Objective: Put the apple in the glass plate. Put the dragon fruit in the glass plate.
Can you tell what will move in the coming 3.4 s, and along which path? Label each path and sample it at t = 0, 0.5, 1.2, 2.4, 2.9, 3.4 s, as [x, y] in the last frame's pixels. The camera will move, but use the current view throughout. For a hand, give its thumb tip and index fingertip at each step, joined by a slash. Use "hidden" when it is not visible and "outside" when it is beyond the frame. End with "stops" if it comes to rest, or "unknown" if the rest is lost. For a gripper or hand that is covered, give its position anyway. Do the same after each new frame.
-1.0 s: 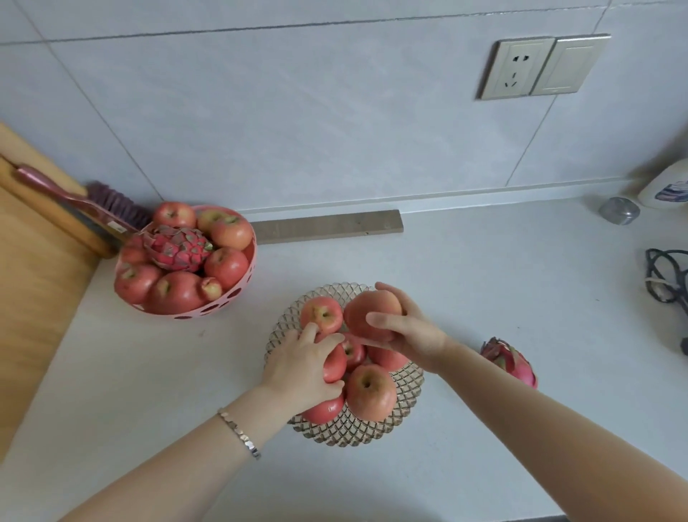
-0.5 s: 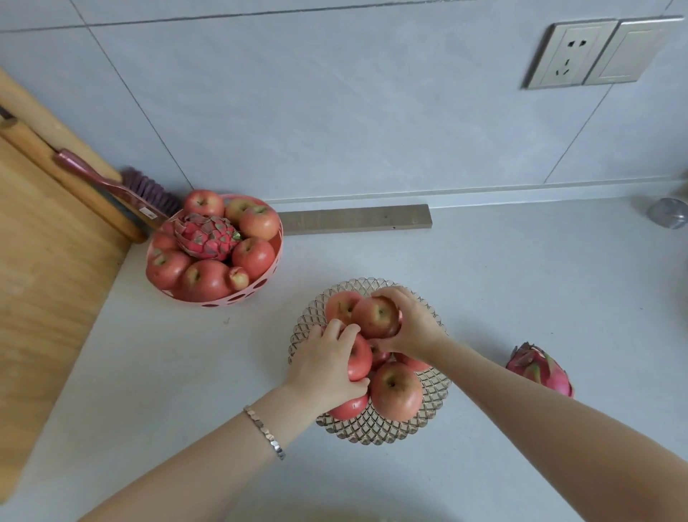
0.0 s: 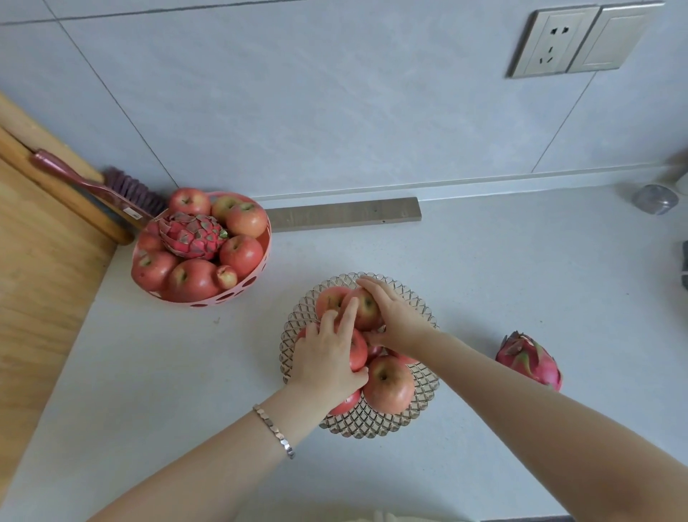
pink dragon fruit with green tips: [529, 363] [529, 376] [409, 346] [395, 335] stops
red apple: [346, 350] [361, 346] [349, 355] [343, 355] stops
left hand: [372, 362]/[355, 291] [379, 338]/[377, 293] [349, 389]/[385, 335] [360, 394]/[353, 300] [360, 382]/[340, 302] [299, 331]/[313, 358]
right hand: [363, 337]/[358, 278] [495, 347]/[533, 325] [396, 314]/[410, 309] [378, 335]/[412, 295] [389, 323]/[411, 291] [423, 325]/[393, 346]

